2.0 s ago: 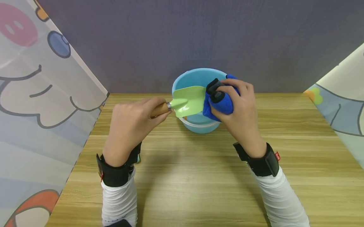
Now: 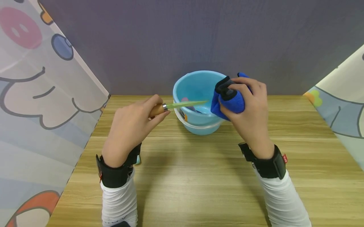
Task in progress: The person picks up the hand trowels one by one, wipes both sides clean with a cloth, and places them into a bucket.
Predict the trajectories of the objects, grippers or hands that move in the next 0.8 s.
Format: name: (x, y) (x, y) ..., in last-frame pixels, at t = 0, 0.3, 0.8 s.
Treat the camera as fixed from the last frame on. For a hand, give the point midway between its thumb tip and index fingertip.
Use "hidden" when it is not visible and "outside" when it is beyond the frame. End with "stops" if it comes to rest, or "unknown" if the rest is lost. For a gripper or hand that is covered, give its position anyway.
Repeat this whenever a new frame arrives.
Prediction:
left hand: (161, 113) (164, 109) (167, 108)

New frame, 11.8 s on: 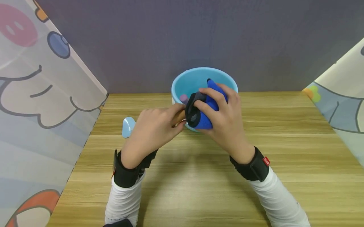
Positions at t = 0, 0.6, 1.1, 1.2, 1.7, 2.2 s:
left hand: (184, 116) (180, 117) (177, 112) (178, 113) (179, 110) (174, 113)
right hand: (192, 114) (200, 111) (201, 111) (200, 112) (196, 114) (201, 111)

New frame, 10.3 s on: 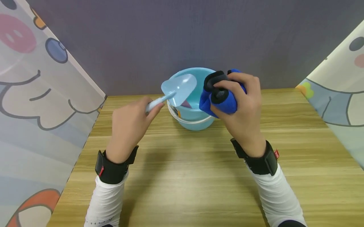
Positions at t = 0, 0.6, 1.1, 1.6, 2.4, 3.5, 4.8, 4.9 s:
blue and black cloth: (219, 95) (196, 103) (191, 106) (191, 106) (192, 107) (197, 105) (203, 100) (203, 101)
light blue plastic hand trowel: (167, 97) (179, 105) (174, 108) (174, 109) (174, 107) (172, 104) stops
left hand: (153, 107) (170, 112) (167, 114) (166, 114) (161, 115) (157, 114) (154, 114) (154, 113)
right hand: (216, 91) (190, 102) (183, 109) (183, 109) (185, 109) (191, 104) (200, 98) (200, 99)

